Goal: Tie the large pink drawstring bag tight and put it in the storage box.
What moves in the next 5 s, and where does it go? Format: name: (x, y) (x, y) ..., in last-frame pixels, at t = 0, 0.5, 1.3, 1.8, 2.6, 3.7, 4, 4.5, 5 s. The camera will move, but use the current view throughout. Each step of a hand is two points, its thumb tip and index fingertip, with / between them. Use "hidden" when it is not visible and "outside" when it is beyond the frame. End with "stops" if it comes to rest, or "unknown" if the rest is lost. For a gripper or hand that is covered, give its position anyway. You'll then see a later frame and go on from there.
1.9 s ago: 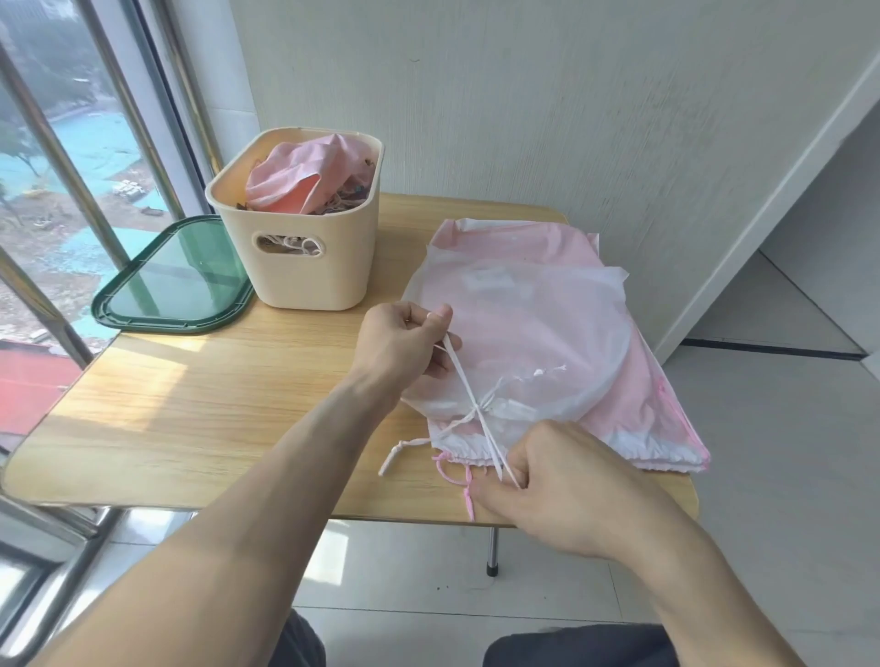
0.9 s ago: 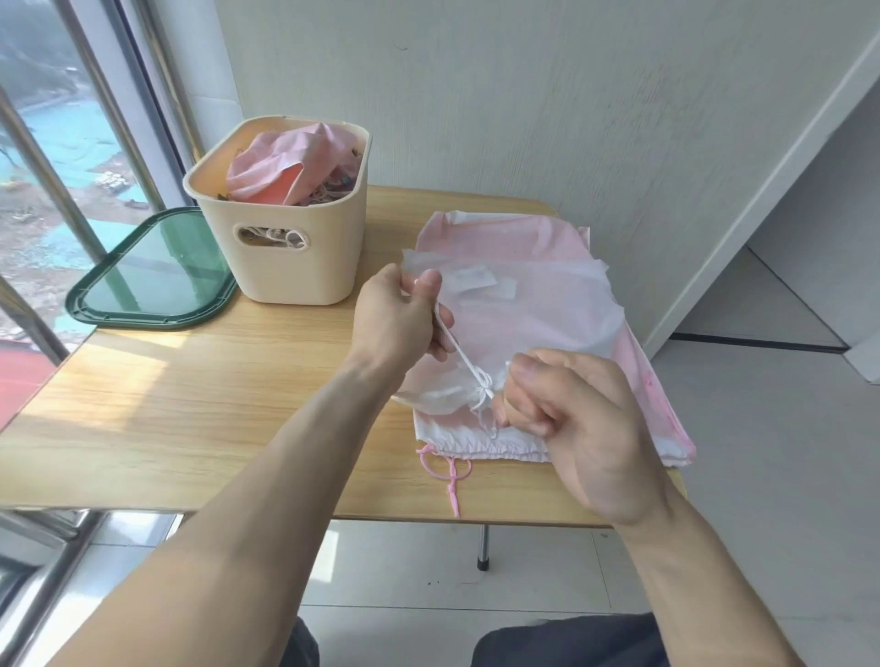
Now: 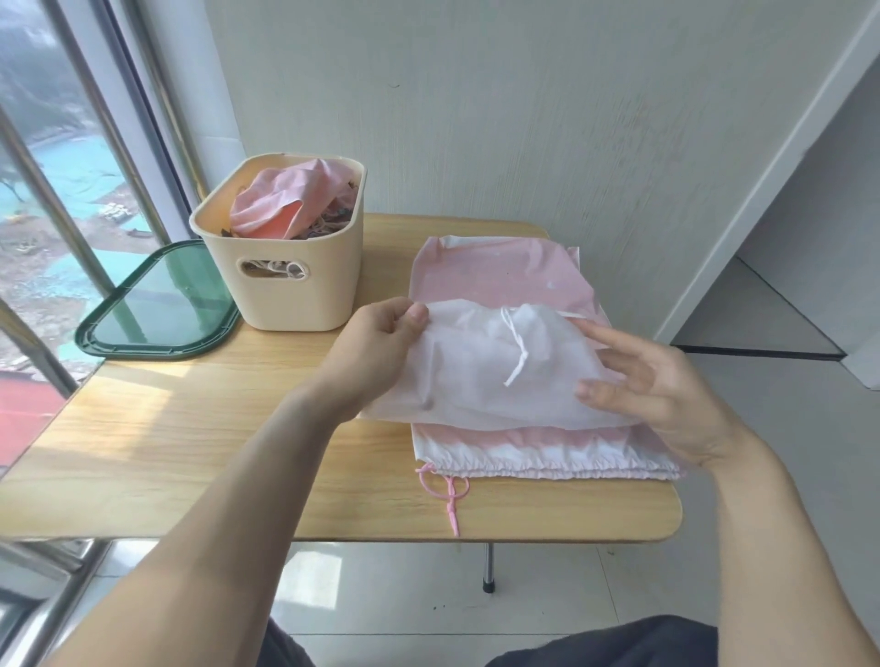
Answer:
white translucent drawstring bag: (492, 366) (485, 385) (450, 342) (359, 204) (296, 165) (300, 229) (308, 230) (302, 225) (299, 222)
left hand: (420, 302)/(423, 344) (437, 343)/(425, 317) (414, 344)/(402, 305) (315, 205)/(288, 161) (268, 222)/(290, 136) (251, 264)/(289, 221) (261, 249)/(288, 196) (280, 257)/(276, 263) (288, 296)/(283, 268)
right hand: (571, 402)/(562, 337) (556, 377)/(561, 375) (522, 319)/(558, 273) (352, 272)/(423, 190) (282, 212)/(318, 188) (307, 234)/(311, 201) (330, 242)/(309, 200) (323, 250)/(318, 228) (309, 264)/(326, 245)

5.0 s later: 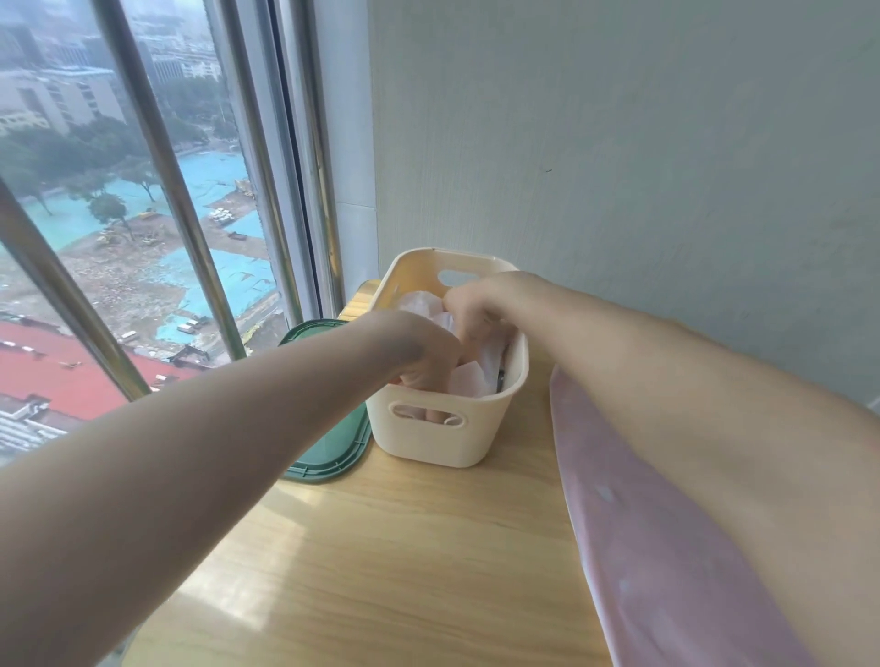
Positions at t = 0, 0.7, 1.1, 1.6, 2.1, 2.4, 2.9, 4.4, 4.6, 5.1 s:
white translucent drawstring bag: (448, 333) (440, 314) (469, 303) (460, 341) stops
large pink drawstring bag: (657, 529) (657, 529) (657, 529) (657, 529) (682, 498) (668, 495) (666, 485) (650, 490) (636, 480) (650, 490)
left hand: (433, 425)/(430, 390) (499, 384)/(465, 410) (494, 333)/(470, 351) (647, 513)/(643, 521) outside (653, 629)/(629, 649) (603, 597)/(568, 595) (611, 608)/(597, 654) (598, 615)/(591, 666) (549, 566)/(547, 625)
right hand: (448, 375)/(464, 348) (472, 361)/(471, 337) (474, 328)/(485, 262) (667, 499)/(682, 494) (681, 633)/(678, 591) outside/(687, 648) (686, 656)/(667, 638) outside outside outside

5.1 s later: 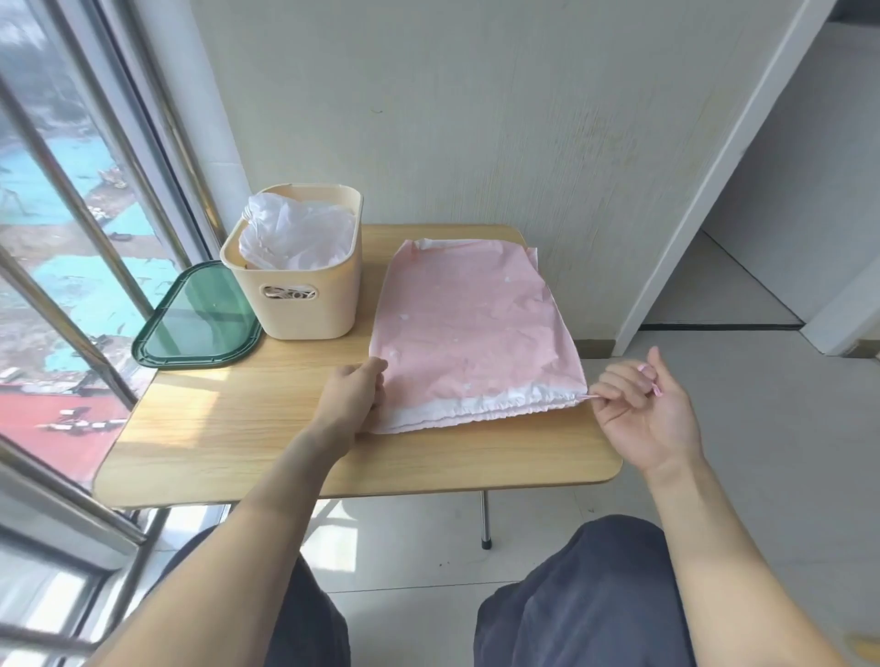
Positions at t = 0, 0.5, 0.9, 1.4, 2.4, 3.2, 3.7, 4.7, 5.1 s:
large pink drawstring bag: (472, 333) (455, 336) (455, 325) (450, 322) (457, 315) (454, 328) (475, 349) (473, 354) (469, 370)
left hand: (380, 367)/(372, 387) (335, 376)/(305, 394) (350, 380)/(330, 401) (293, 393)/(280, 409) (369, 360)/(327, 390) (321, 376)/(310, 376) (424, 310)/(407, 324) (473, 360)/(436, 374) (471, 429)/(437, 444)
right hand: (644, 345)/(651, 378) (605, 357)/(621, 389) (542, 394)/(548, 410) (556, 405)/(564, 418) (545, 344)/(546, 377) (529, 357)/(539, 379) (450, 419)/(482, 452) (469, 371)/(467, 389) (482, 341)/(487, 363)

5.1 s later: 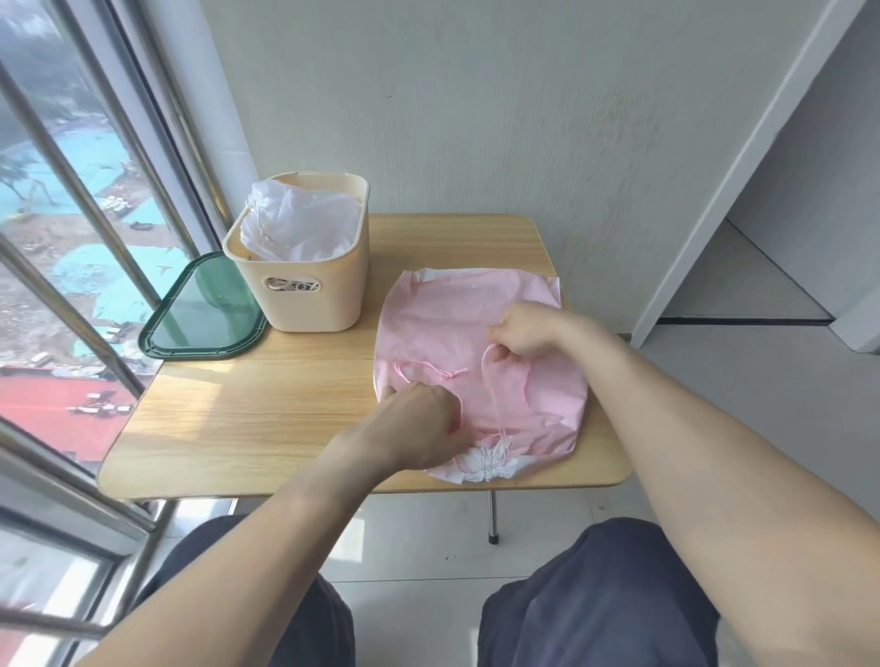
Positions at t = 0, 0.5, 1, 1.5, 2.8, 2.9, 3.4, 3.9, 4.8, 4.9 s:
large pink drawstring bag: (478, 364) (474, 360) (472, 358) (469, 354) (461, 360) (461, 356) (465, 350) stops
left hand: (477, 427)/(442, 441) (463, 398)/(454, 410) (479, 391)/(471, 405) (489, 382)/(487, 393) (510, 433)/(501, 412) (503, 425)/(509, 423) (497, 400)/(476, 433) (512, 385)/(486, 424) (506, 398)/(476, 407) (508, 394)/(482, 398)
right hand: (492, 335)/(497, 358) (508, 372)/(548, 401) (487, 427)/(518, 462) (485, 408)/(485, 436) (497, 392)/(483, 410) (501, 387)/(483, 402) (515, 386)/(514, 370) (493, 407)/(513, 406) (623, 333)/(644, 362) (627, 323)/(638, 348)

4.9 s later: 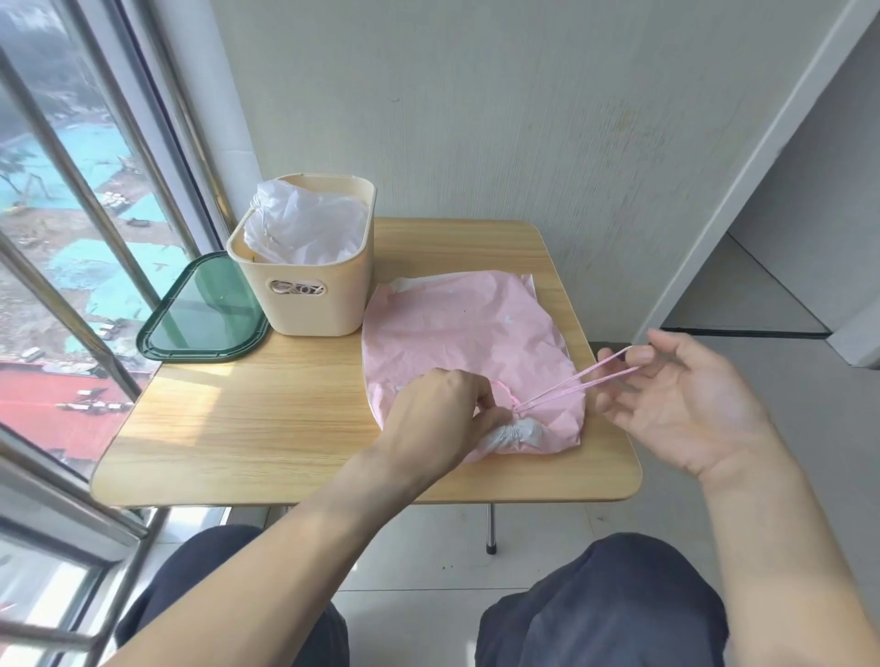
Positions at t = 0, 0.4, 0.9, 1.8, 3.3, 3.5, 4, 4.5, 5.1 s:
large pink drawstring bag: (470, 358) (467, 354) (468, 360) (470, 362) (446, 283) (440, 278) (453, 293) (459, 302) (463, 300)
left hand: (517, 405)/(489, 408) (505, 409)/(484, 413) (453, 377)/(410, 411) (492, 450)/(481, 424) (434, 275)/(454, 308) (438, 273)/(438, 317) (475, 320)/(465, 346) (484, 341)/(454, 373) (475, 342)/(465, 359)
right hand: (641, 336)/(652, 362) (665, 317)/(664, 342) (500, 432)/(499, 434) (497, 456)/(500, 446) (482, 332)/(507, 361) (477, 331)/(473, 359) (474, 312)/(477, 351) (472, 335)/(486, 346) (476, 343)/(479, 347)

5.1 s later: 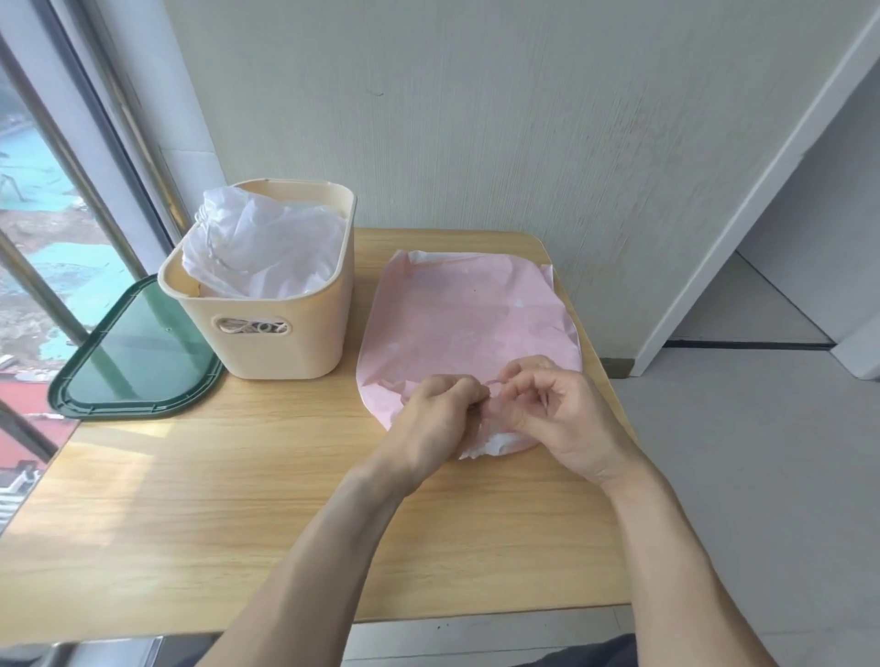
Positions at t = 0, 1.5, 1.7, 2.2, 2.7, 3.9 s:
large pink drawstring bag: (467, 341) (463, 323) stops
left hand: (482, 393)/(471, 419) (454, 372)/(446, 389) (459, 377)/(450, 391) (449, 374)/(446, 380) (438, 369)/(434, 384) (415, 346)/(418, 363)
right hand: (487, 402)/(488, 400) (455, 417)/(460, 404) (447, 412)/(458, 401) (442, 402)/(457, 411) (443, 395)/(451, 403) (446, 459)/(461, 466)

